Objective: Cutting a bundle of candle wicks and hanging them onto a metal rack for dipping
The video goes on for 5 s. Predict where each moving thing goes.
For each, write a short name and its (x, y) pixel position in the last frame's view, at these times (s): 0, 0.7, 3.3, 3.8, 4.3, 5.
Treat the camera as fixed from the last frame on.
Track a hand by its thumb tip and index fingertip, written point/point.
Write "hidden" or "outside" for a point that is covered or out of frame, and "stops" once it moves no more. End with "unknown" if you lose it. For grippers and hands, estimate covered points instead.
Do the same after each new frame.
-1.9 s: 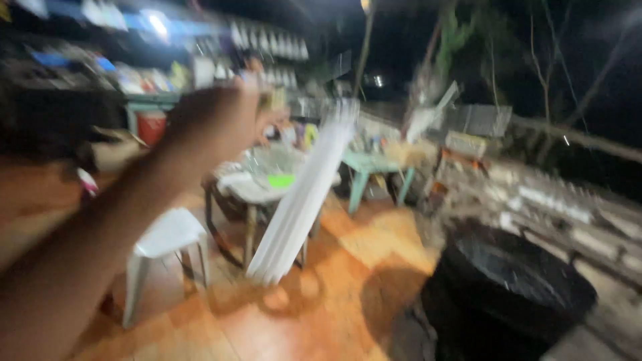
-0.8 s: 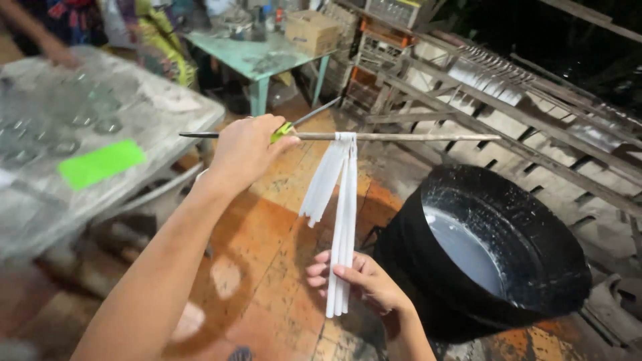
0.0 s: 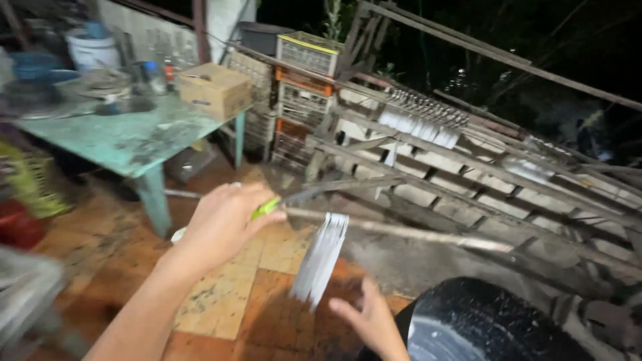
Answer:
green and white utility knife: (265, 209) (347, 139) hidden hidden (363, 121) (392, 148)
wooden stick with white candles: (326, 246) (360, 159) (395, 98) (395, 89) stops
left hand: (284, 218)/(271, 210) (351, 141)/(353, 144) unknown
right hand: (330, 310)/(340, 281) (362, 161)/(361, 163) (393, 106)/(395, 106) (390, 96)/(392, 95) (417, 144)/(422, 144) (393, 159)/(395, 157)

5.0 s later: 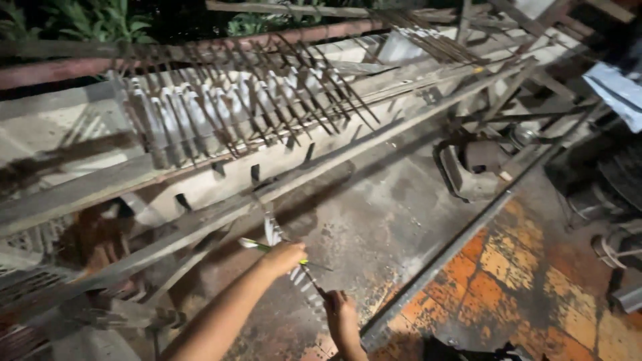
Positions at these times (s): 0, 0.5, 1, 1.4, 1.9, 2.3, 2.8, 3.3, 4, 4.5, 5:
green and white utility knife: (286, 256) (328, 263) outside outside outside outside hidden hidden hidden hidden outside
wooden stick with white candles: (296, 266) hidden hidden hidden hidden hidden hidden hidden hidden outside hidden
left hand: (296, 266)/(296, 263) (378, 262)/(367, 280) outside outside unknown
right hand: (326, 304)/(327, 297) (514, 343)/(571, 345) outside outside outside outside unknown

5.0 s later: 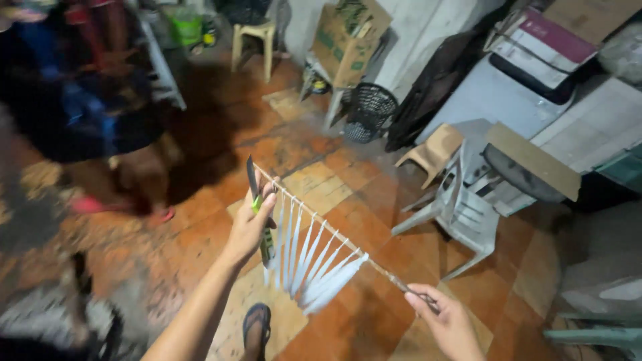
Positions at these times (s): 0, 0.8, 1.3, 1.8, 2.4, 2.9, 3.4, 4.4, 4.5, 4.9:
green and white utility knife: (260, 215) (375, 37) outside outside outside outside outside outside outside outside
wooden stick with white candles: (313, 251) (416, 43) outside outside outside outside outside outside outside outside
left hand: (273, 198)/(256, 169) (385, 32)/(384, 32) outside outside outside outside outside outside outside outside
right hand: (410, 298)/(406, 291) (425, 59)/(423, 60) (449, 11)/(449, 9) outside outside outside outside outside outside outside

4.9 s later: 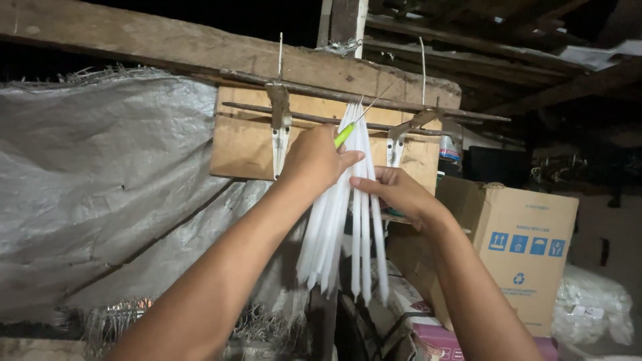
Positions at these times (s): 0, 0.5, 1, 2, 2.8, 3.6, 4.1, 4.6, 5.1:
green and white utility knife: (342, 136) (337, 164) (300, 288) (289, 283) (303, 286) (278, 281) (343, 201) (352, 209) (329, 208)
wooden stick with white candles: (346, 201) (351, 203) (347, 199) (349, 197) (353, 200) (350, 195) (348, 192) (347, 190) (361, 192)
left hand: (358, 158)/(338, 154) (360, 177)/(340, 176) (313, 305)/(317, 281) (294, 293)/(293, 279) (318, 282)/(305, 293) (288, 289)/(291, 272) (362, 219)/(327, 197) (352, 228)/(337, 225) (337, 230)/(326, 211)
right hand: (353, 182)/(351, 184) (355, 187)/(342, 197) (347, 224)/(346, 240) (357, 291)/(341, 288) (365, 296)/(350, 314) unknown

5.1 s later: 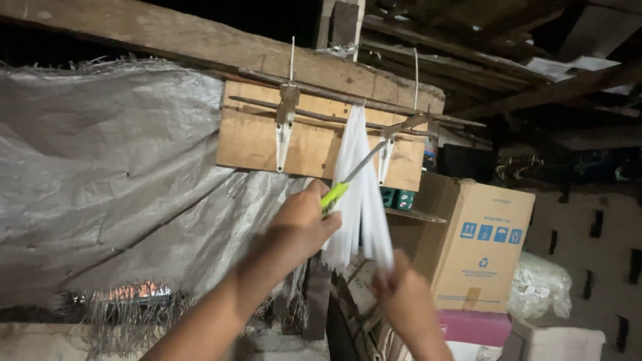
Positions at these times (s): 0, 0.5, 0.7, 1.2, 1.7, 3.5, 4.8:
green and white utility knife: (332, 196) (339, 204) (340, 213) (293, 264) (292, 264) (313, 234) (318, 188)
wooden stick with white candles: (356, 183) (348, 189) (345, 188) (344, 190) (346, 191) (342, 181) (338, 184)
left hand: (339, 214)/(328, 199) (350, 235)/(333, 216) (350, 240)/(337, 231) (294, 273)/(283, 285) (277, 268)/(280, 272) (326, 242)/(315, 249) (331, 211)/(316, 201)
right hand: (374, 270)/(374, 265) (357, 195)/(341, 210) (347, 185)/(335, 196) (342, 207)/(338, 216) (360, 230)/(327, 248) outside (317, 267)/(313, 267)

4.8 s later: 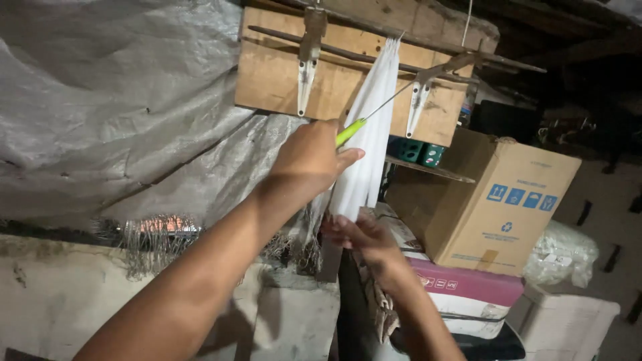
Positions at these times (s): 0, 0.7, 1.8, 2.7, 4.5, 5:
green and white utility knife: (347, 133) (353, 142) (324, 215) (310, 211) (367, 142) (350, 136)
left hand: (359, 158)/(343, 147) (363, 173)/(351, 152) (347, 223)/(328, 226) (312, 211)/(306, 231) (377, 160)/(357, 150) (358, 155)/(344, 140)
right hand: (339, 215)/(335, 216) (387, 191)/(350, 197) (376, 156)/(364, 159) (374, 211)/(359, 234) unknown

